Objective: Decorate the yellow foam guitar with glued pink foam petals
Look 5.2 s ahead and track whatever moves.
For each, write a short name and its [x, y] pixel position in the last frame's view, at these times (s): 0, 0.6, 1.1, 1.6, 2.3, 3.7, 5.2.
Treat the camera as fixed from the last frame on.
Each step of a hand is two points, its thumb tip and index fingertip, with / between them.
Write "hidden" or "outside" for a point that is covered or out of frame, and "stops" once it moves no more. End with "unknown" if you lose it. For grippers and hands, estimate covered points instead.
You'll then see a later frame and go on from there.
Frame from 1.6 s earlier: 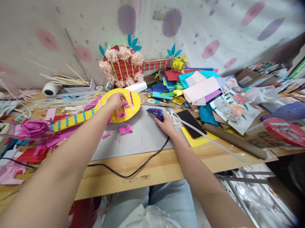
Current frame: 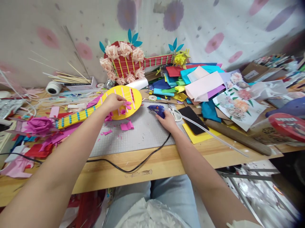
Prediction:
pink foam petal: [129, 101] [130, 98] [144, 120] [139, 115] stops

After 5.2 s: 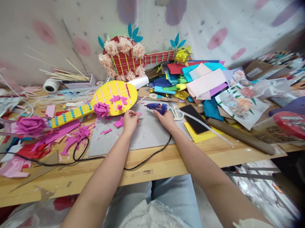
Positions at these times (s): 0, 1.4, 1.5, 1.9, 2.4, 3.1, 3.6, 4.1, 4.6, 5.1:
blue hot glue gun: [158, 108] [150, 105] stops
pink foam petal: [140, 114] [123, 111] [123, 111] [122, 110] [124, 112] [121, 114] [122, 111] stops
left hand: [140, 113]/[134, 113] [126, 112]/[122, 107] [125, 112]/[121, 107] [122, 112]/[117, 108] [124, 113]/[117, 110] [121, 114]/[111, 112] [118, 113]/[109, 112] [95, 115]/[88, 112] stops
right hand: [154, 110]/[156, 110] [125, 112]/[129, 111] [124, 112]/[128, 111] [123, 110]/[127, 110] [123, 115]/[127, 109] [121, 115]/[126, 112] [124, 113]/[127, 112] [124, 114]/[128, 107] stops

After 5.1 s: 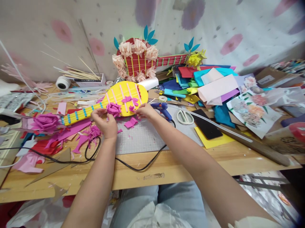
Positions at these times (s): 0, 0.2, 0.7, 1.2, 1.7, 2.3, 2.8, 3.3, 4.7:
left hand: [108, 116]/[103, 111] [108, 116]/[104, 111] [109, 115]/[105, 111] [108, 115]/[104, 111] [100, 116]/[95, 112] [100, 116]/[97, 112] [100, 116]/[97, 112] [129, 112]/[121, 101] [132, 110]/[135, 99]
right hand: [134, 113]/[138, 108] [134, 111]/[138, 108] [136, 109]/[137, 107] [137, 112]/[135, 107] [135, 111]/[134, 107] [134, 111]/[133, 107] [134, 110]/[133, 106] [149, 114]/[148, 113] [160, 119]/[159, 118]

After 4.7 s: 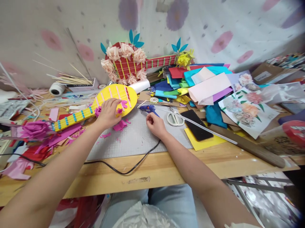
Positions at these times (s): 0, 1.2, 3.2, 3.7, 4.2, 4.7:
blue hot glue gun: [150, 109] [150, 109] [162, 104] [166, 104] [165, 104] [164, 108]
yellow foam guitar: [99, 103] [99, 103] hidden [108, 108] stops
pink foam petal: [117, 102] [117, 102] [117, 102] [117, 102] [132, 102] [138, 102]
left hand: [120, 114]/[123, 102] [144, 117]/[144, 113] unknown
right hand: [149, 122]/[147, 121] [161, 108]/[163, 107] [157, 110]/[158, 110] [161, 109]/[162, 111] [161, 109]/[162, 110] [159, 109]/[159, 115]

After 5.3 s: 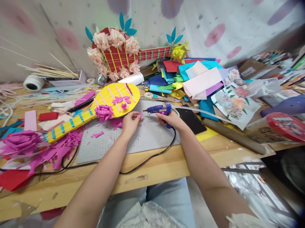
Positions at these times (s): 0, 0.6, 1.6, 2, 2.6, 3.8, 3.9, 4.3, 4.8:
pink foam petal: [141, 117] [140, 116] [141, 117] [141, 117] [141, 118] [141, 116] [141, 117] [142, 116] [110, 100]
left hand: [141, 115]/[140, 114] [141, 116]/[139, 115] [141, 116]/[140, 116] [141, 117]/[140, 116] [140, 116]/[140, 116] [141, 116]/[140, 116] [141, 116]/[140, 116] [143, 116]/[140, 114] [113, 100]/[104, 97]
right hand: [156, 114]/[159, 119] [155, 116]/[161, 121] [154, 117]/[156, 117] [154, 117]/[156, 116] [154, 118]/[155, 117] [154, 116]/[155, 116] [155, 113]/[156, 115] [155, 109]/[156, 111] [151, 111]/[154, 113]

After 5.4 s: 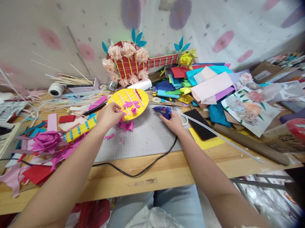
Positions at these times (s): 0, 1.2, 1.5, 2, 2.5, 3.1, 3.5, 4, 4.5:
pink foam petal: [125, 113] [128, 112] [130, 112] [132, 111] stops
left hand: [124, 114]/[121, 110] [127, 111]/[126, 109] [128, 112]/[127, 110] [133, 110]/[130, 109] unknown

